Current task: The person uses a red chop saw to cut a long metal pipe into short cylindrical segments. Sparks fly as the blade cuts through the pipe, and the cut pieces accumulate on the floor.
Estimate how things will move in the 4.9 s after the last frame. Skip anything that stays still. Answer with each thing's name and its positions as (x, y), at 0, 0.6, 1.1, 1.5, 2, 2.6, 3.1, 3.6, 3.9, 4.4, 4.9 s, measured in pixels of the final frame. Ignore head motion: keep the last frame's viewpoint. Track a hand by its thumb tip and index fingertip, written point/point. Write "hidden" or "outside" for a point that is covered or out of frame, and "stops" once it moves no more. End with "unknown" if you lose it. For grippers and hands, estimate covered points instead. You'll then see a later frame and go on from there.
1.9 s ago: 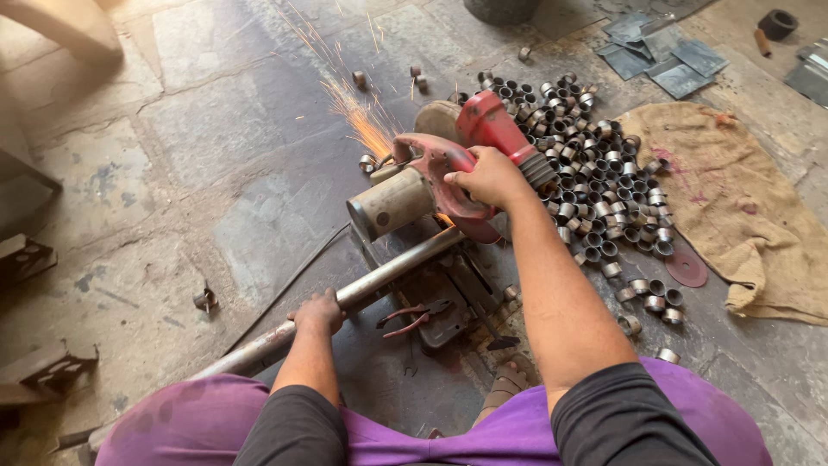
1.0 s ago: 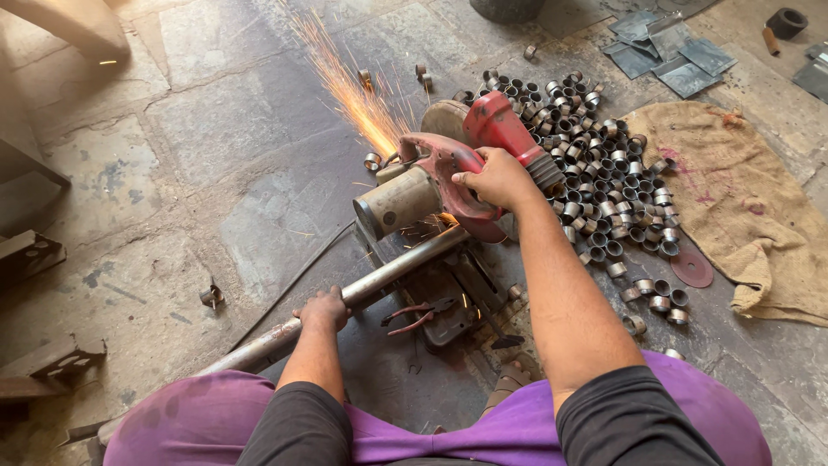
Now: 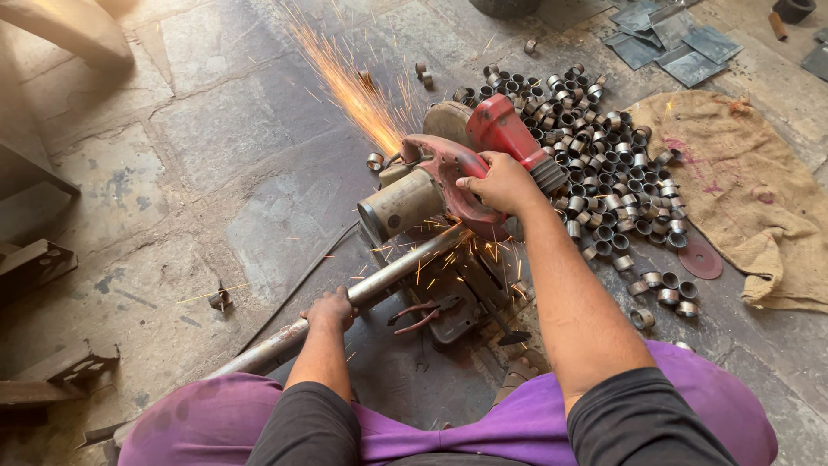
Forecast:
red chop saw: (453, 179) (454, 183) (455, 186) (458, 188) (459, 189) (459, 192) (460, 193) (460, 196) (460, 200) (454, 172) (437, 159)
long metal pipe: (307, 326) (305, 328) (306, 328) (308, 328) (307, 326) (306, 325) (306, 325) (306, 326) (307, 327) (307, 331) (294, 339)
left hand: (356, 311)/(342, 292) (356, 311)/(343, 293) (357, 309)/(344, 292) (359, 309)/(341, 286) (350, 312)/(342, 290) (357, 311)/(341, 288) (358, 312)/(341, 291) (359, 313)/(341, 286) (360, 313)/(343, 290) (343, 323)/(341, 303) (333, 328)/(331, 308)
right hand: (459, 186)/(468, 169) (461, 194)/(470, 177) (466, 200)/(473, 181) (469, 205)/(477, 182) (473, 210)/(482, 185) (476, 217)/(487, 189) (478, 220)/(491, 193) (478, 224)/(492, 195) (481, 235)/(497, 203) (461, 171)/(464, 160) (438, 149)/(440, 143)

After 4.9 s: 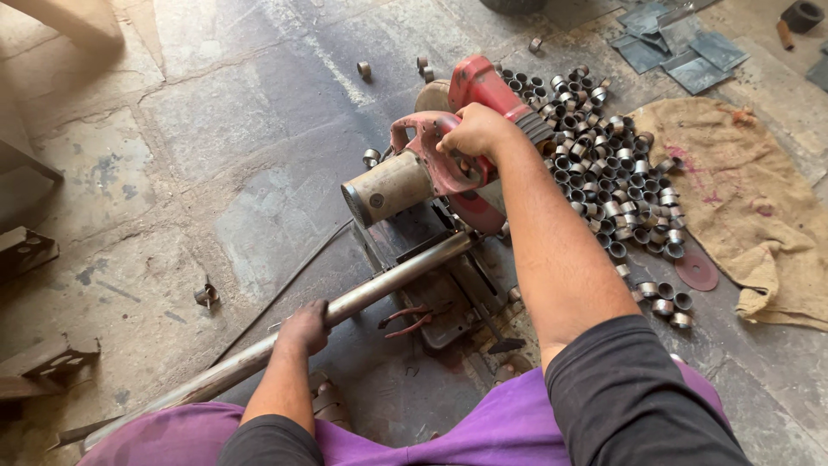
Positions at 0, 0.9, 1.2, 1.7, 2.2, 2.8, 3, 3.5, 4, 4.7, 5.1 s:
red chop saw: (441, 160) (437, 161) (436, 162) (435, 167) (440, 177) (442, 180) (442, 179) (438, 179) (435, 180) (439, 183) (441, 186)
left hand: (326, 330)/(324, 308) (332, 326)/(330, 298) (343, 316)/(340, 294) (338, 321)/(329, 303) (339, 319)/(327, 302) (339, 321)/(329, 303) (339, 320)/(329, 301) (332, 320)/(328, 297) (327, 318)/(327, 296) (335, 316)/(326, 296) (337, 316)/(327, 296)
right hand: (442, 151)/(444, 144) (441, 152)/(445, 146) (439, 155)/(444, 147) (447, 162)/(451, 159) (451, 182)/(457, 173) (453, 184)/(460, 170) (453, 183)/(463, 170) (449, 184)/(458, 172) (449, 189)/(460, 181) (454, 200)/(467, 178) (458, 207)/(473, 183)

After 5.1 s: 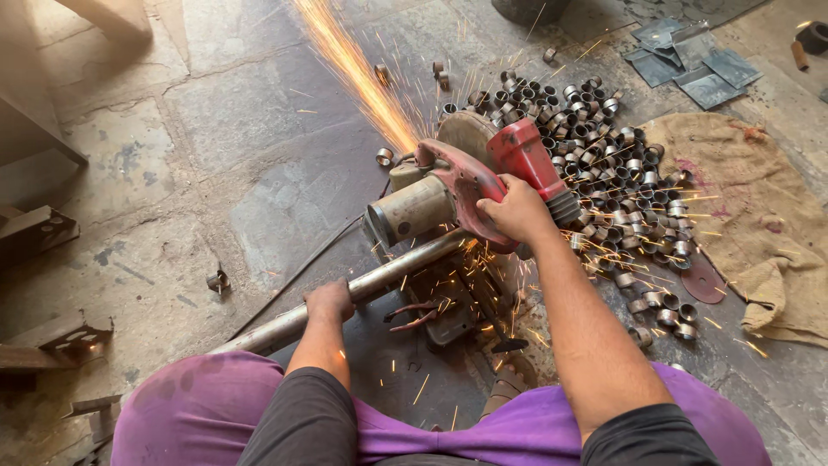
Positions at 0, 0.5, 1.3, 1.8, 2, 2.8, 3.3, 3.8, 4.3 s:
red chop saw: (463, 184) (466, 188) (468, 192) (471, 195) (471, 196) (471, 173) (464, 162) (470, 170) (472, 175)
right hand: (479, 204)/(494, 183) (485, 213)/(496, 191) (489, 225)/(501, 202) (494, 230)/(505, 208) (494, 232)/(505, 209) (483, 173)/(488, 166) (470, 157)/(476, 151) (480, 170)/(486, 169) (481, 179)/(489, 172)

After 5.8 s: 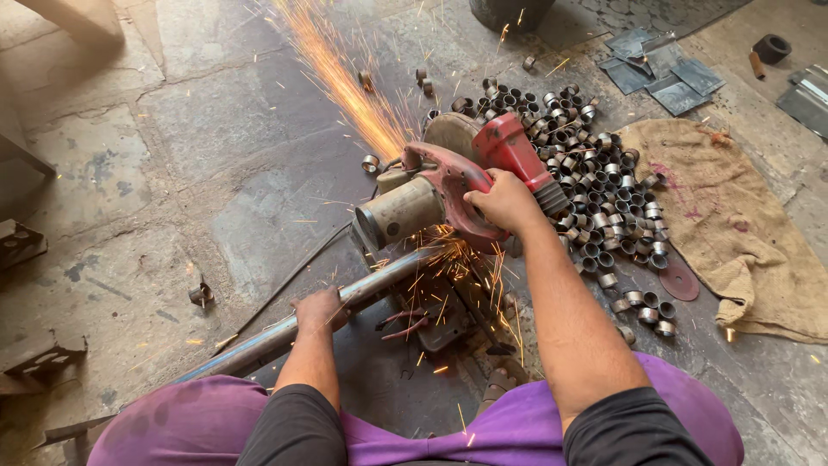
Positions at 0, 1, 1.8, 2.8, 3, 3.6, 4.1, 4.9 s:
red chop saw: (452, 186) (452, 192) (456, 198) (459, 199) (459, 201) (449, 172) (443, 164) (429, 148)
long metal pipe: (295, 326) (295, 326) (297, 325) (302, 320) (303, 320) (291, 328) (297, 325) (256, 322)
left hand: (348, 314)/(334, 297) (349, 314)/(332, 294) (351, 314)/(333, 293) (352, 315)/(334, 289) (350, 318)/(336, 290) (327, 320)/(327, 302) (351, 312)/(340, 283) (302, 314)/(301, 283)
right hand: (467, 199)/(477, 191) (473, 215)/(482, 196) (477, 226)/(489, 205) (481, 232)/(492, 210) (483, 236)/(494, 214) (456, 168)/(462, 162) (445, 155)/(451, 151) (421, 129)/(436, 123)

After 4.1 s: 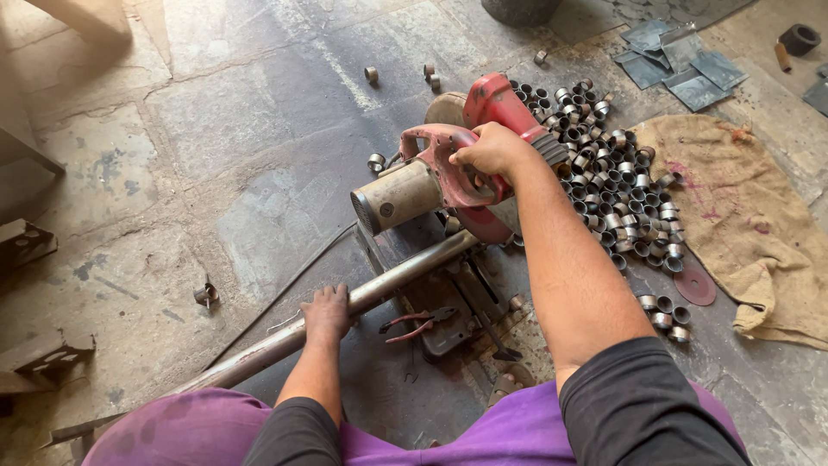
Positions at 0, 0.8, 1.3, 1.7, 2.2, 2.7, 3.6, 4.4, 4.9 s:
red chop saw: (452, 171) (437, 154) (435, 150) (433, 145) (431, 146) (432, 148) (438, 150) (436, 158) (443, 174)
long metal pipe: (298, 331) (256, 328) (261, 321) (312, 307) (275, 304) (316, 300) (303, 325) stops
left hand: (353, 318)/(342, 289) (303, 320)/(303, 288) (305, 305)/(315, 276) (372, 271)/(382, 251) (318, 285)/(339, 258) (374, 268)/(384, 248) (342, 322)/(341, 294) (349, 307)/(338, 292) (348, 307)/(338, 292)
right hand: (454, 162)/(460, 157) (429, 134)/(445, 127) (426, 123)/(440, 117) (430, 119)/(447, 121) (427, 119)/(444, 124) (431, 125)/(445, 125) (435, 126)/(447, 125) (446, 140)/(453, 143) (458, 185)/(464, 175)

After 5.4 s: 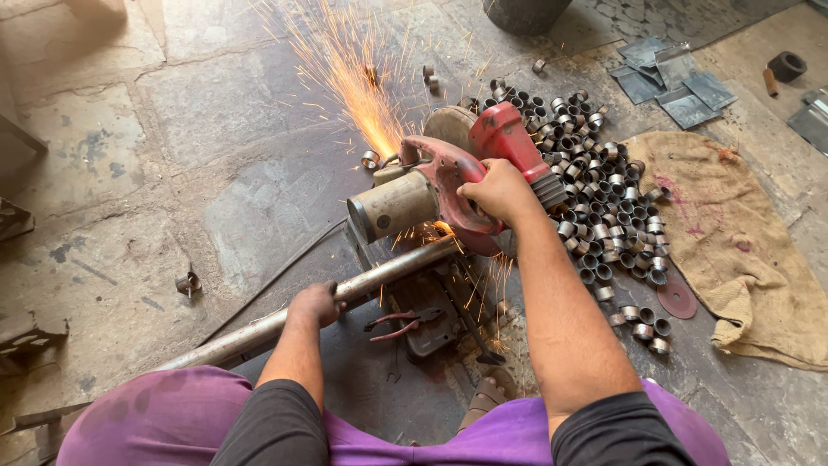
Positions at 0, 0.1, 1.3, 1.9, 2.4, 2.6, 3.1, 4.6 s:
red chop saw: (448, 181) (447, 181) (446, 183) (450, 186) (448, 192) (450, 193) (450, 197) (455, 199)
right hand: (462, 193)/(469, 185) (462, 193)/(469, 185) (464, 199)/(473, 191) (467, 207)/(475, 195) (467, 215)/(474, 197) (469, 217)/(477, 201) (470, 225)/(481, 204) (478, 236)/(488, 215)

